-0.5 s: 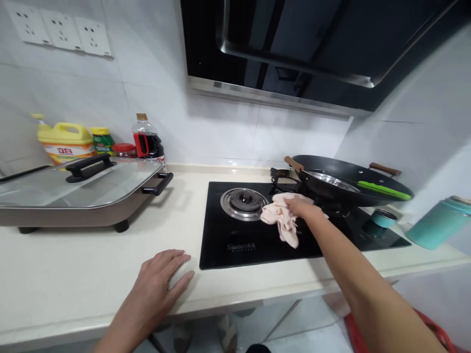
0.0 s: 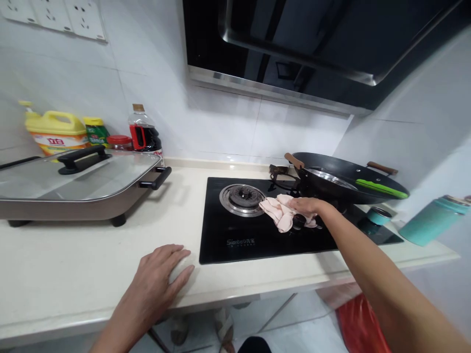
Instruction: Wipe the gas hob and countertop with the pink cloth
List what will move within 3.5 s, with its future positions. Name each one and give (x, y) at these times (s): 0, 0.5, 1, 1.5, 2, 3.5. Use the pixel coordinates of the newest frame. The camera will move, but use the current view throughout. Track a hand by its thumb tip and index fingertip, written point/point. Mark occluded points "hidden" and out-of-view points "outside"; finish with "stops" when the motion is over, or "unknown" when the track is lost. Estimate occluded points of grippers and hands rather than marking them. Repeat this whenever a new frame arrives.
pink cloth: (283, 211) (274, 215) (278, 255) (316, 265) (306, 248) (347, 262)
right hand: (288, 197)/(292, 201) (263, 209)/(269, 203) (276, 244)/(279, 240) (313, 233)/(313, 228) (292, 199)/(287, 202) (330, 225)/(323, 217)

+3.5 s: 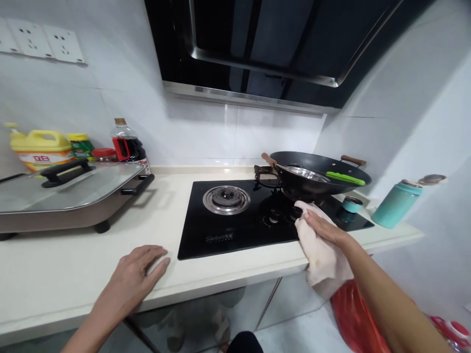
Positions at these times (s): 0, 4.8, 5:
pink cloth: (322, 250) (178, 211) (194, 196)
right hand: (304, 217)/(301, 211) (161, 206)/(163, 199) (184, 190)/(190, 187)

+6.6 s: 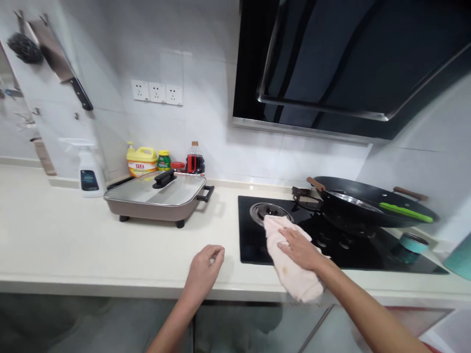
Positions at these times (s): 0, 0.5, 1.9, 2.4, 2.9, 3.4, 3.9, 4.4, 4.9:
pink cloth: (293, 260) (258, 273) (281, 295) (282, 307) (248, 284) (227, 290) (231, 289) (247, 290) (291, 290)
left hand: (222, 251)/(226, 255) (221, 250)/(224, 248) (273, 333)/(258, 316) (270, 329)/(266, 319) (229, 250)/(226, 247) (267, 290)/(267, 268) (246, 294)/(252, 272) (268, 296)/(270, 270) (347, 314)/(329, 281)
right hand: (279, 244)/(278, 231) (242, 255)/(245, 239) (278, 269)/(285, 273) (287, 266)/(281, 256) (293, 267)/(296, 273) (275, 284)/(267, 268) (252, 302)/(258, 276) (276, 295)/(278, 268) (342, 287)/(336, 276)

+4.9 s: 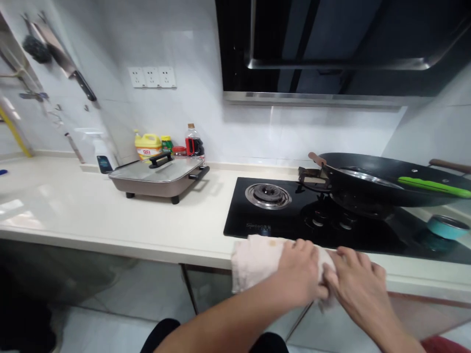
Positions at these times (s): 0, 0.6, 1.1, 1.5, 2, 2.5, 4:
pink cloth: (272, 265) (259, 265) (197, 257) (238, 257) (328, 270) (359, 275) (261, 260)
left hand: (327, 291)/(313, 259) (285, 278)/(278, 252) (210, 258)/(210, 241) (250, 272)/(244, 244) (361, 288)/(343, 255) (365, 285)/(366, 270) (264, 269)/(267, 246)
right hand: (327, 266)/(325, 255) (283, 254)/(288, 252) (206, 256)/(218, 245) (246, 263)/(254, 245) (361, 262)/(352, 252) (385, 264)/(381, 259) (286, 249)/(283, 245)

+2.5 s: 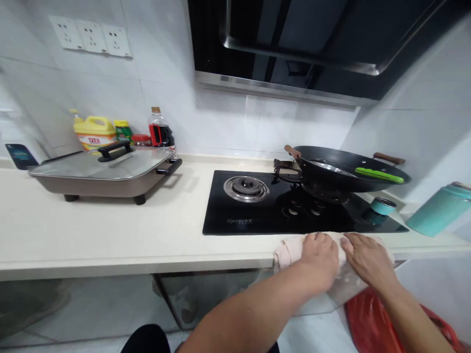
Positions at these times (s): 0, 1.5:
pink cloth: (327, 255) (245, 257)
left hand: (333, 264)/(333, 250) (247, 265)/(250, 242)
right hand: (346, 243)/(343, 239) (269, 243)/(265, 238)

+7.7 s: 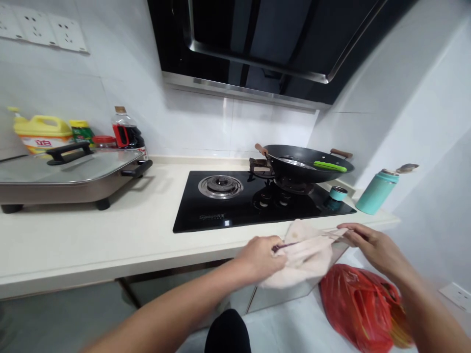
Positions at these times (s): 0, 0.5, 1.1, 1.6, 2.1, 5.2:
pink cloth: (302, 256) (333, 265) (332, 272) (336, 270) (338, 270) (117, 312)
left hand: (282, 260)/(288, 259) (317, 268)/(316, 250) (335, 275)/(327, 265) (337, 269)/(334, 259) (338, 266)/(334, 258) unknown
right hand: (346, 232)/(337, 229) (349, 219)/(344, 217) (329, 218)/(326, 220) (333, 217)/(328, 217) (338, 217)/(332, 218) (181, 250)/(181, 241)

